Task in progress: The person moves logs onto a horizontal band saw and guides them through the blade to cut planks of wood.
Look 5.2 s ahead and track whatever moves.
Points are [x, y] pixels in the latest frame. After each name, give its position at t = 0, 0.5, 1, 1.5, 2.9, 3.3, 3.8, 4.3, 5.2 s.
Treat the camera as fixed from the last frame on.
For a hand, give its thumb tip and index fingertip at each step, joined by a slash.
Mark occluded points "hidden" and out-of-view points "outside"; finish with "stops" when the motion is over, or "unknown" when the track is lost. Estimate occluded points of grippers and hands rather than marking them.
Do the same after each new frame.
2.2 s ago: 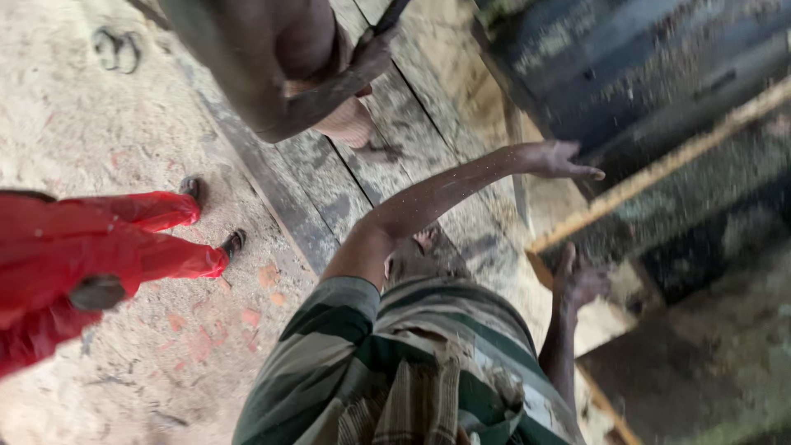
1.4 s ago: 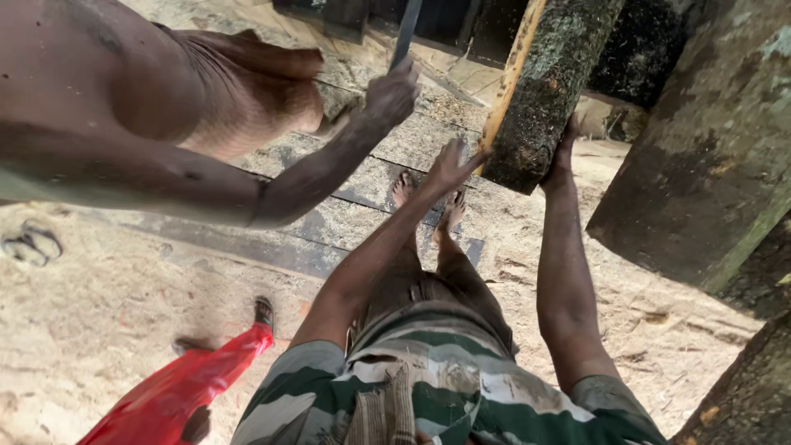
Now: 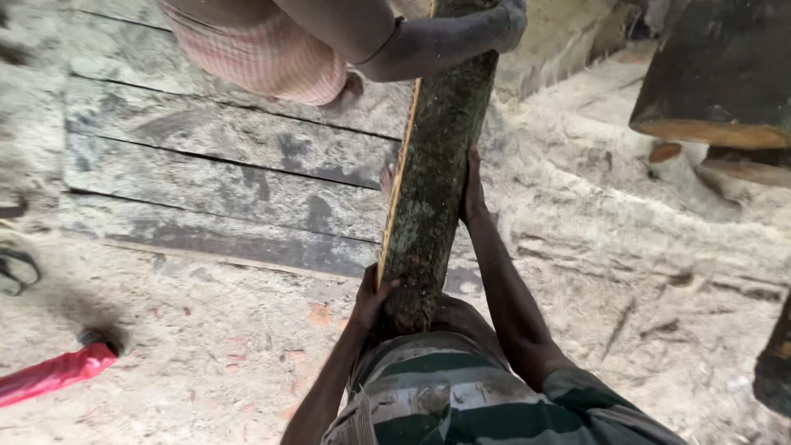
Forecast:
bark-covered log with sawn faces: [439, 161] [434, 100] [452, 38] outside outside outside outside hidden hidden
left hand: [398, 282]/[385, 262] [394, 229]/[377, 212] [403, 190]/[388, 167] [423, 118]/[400, 110] outside outside outside unknown
right hand: [477, 145]/[449, 138] [477, 78]/[465, 80] [493, 33]/[467, 44] outside outside outside outside outside outside

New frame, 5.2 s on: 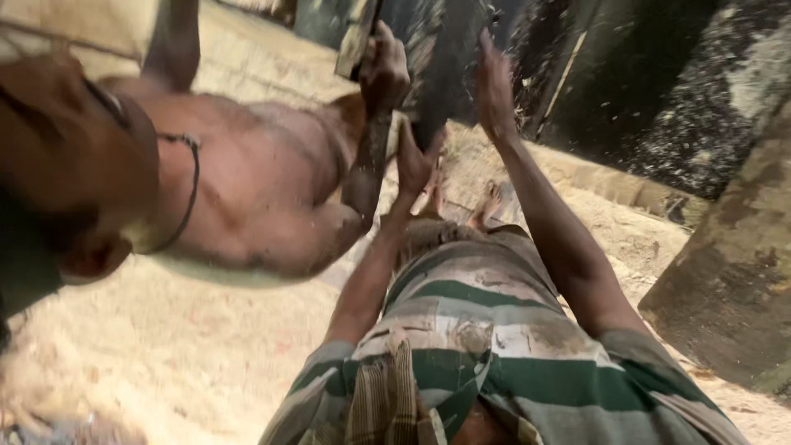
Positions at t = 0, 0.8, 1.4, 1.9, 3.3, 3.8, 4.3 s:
long dark spacer board: [451, 62] [522, 108] [532, 42] stops
narrow dark spacer strip: hidden hidden hidden hidden hidden outside [309, 275]
left hand: [450, 131]/[422, 108] [413, 175]/[391, 154] [398, 271]/[385, 274] [337, 267]/[335, 266] [196, 330]/[214, 320] [163, 345]/[177, 340] [177, 327]/[188, 334]
right hand: [457, 56]/[512, 28] [483, 171]/[524, 147] [482, 128]/[506, 78] [410, 234]/[419, 226] unknown

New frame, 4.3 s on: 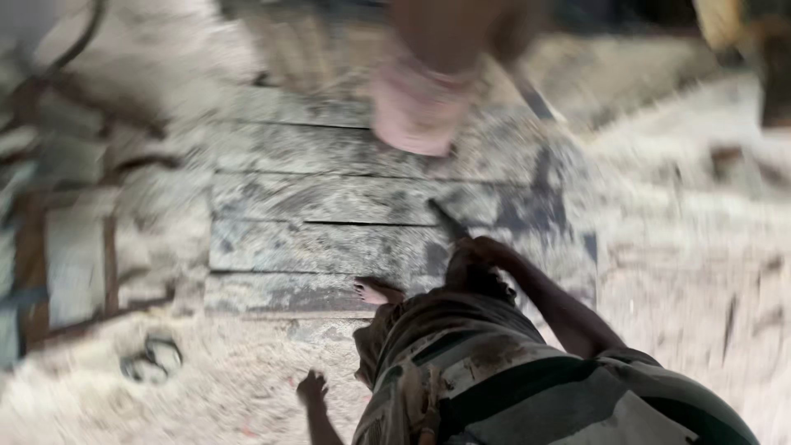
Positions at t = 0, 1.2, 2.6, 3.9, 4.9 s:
bark-covered log with sawn faces: outside outside outside [673, 156] [669, 60]
narrow dark spacer strip: [452, 225] [597, 1] stops
left hand: [311, 352]/[321, 361] [521, 145]/[515, 156] [657, 60]/[624, 84] [642, 259]/[609, 247] [646, 162]/[610, 164]
right hand: [453, 242]/[455, 246] outside [733, 35]/[709, 51] [657, 237]/[626, 246] [659, 147]/[631, 159]

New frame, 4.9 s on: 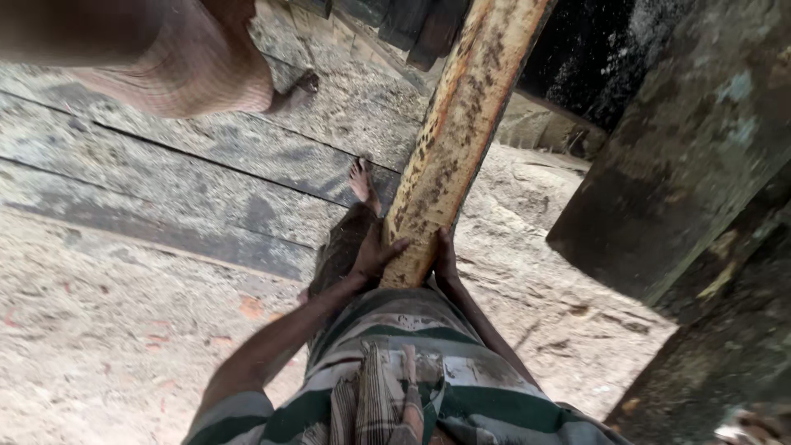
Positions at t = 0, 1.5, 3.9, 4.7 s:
bark-covered log with sawn faces: [463, 136] outside hidden hidden
left hand: [407, 241]/[395, 217] [505, 66]/[460, 37] unknown
right hand: [443, 223]/[429, 215] [542, 23]/[524, 25] outside [581, 21]/[576, 12]

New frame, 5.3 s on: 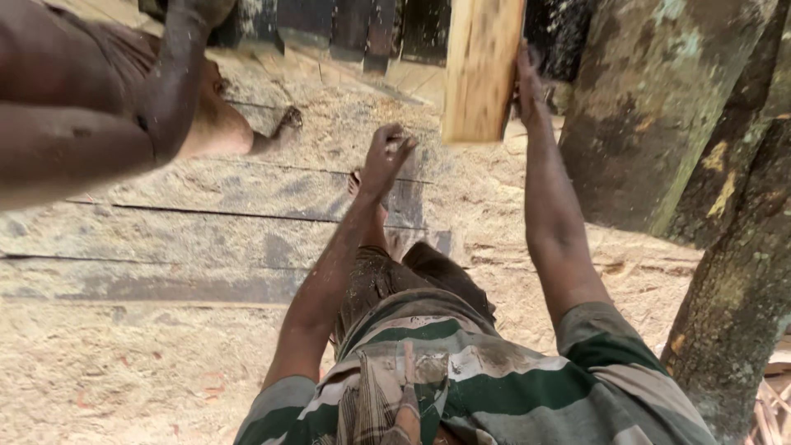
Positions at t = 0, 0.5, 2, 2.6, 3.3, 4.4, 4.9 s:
bark-covered log with sawn faces: [484, 68] [433, 211] outside outside outside outside outside
left hand: [420, 136]/[402, 113] [415, 244]/[406, 228] [434, 132]/[393, 111] outside outside unknown
right hand: [523, 36]/[517, 40] [451, 213]/[434, 199] [455, 75]/[431, 84] outside outside outside outside

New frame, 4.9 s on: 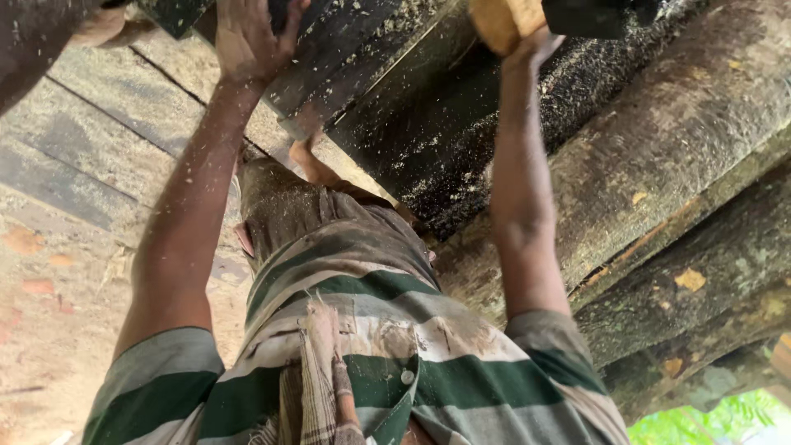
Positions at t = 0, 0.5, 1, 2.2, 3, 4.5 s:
bark-covered log with sawn faces: [509, 20] [552, 21] [611, 22] [306, 242] [251, 248] [404, 111]
right hand: outside [429, 42]/[471, 13] [333, 166]/[327, 136] [341, 254]/[361, 224] [294, 240]/[311, 211] [357, 178]/[376, 170]

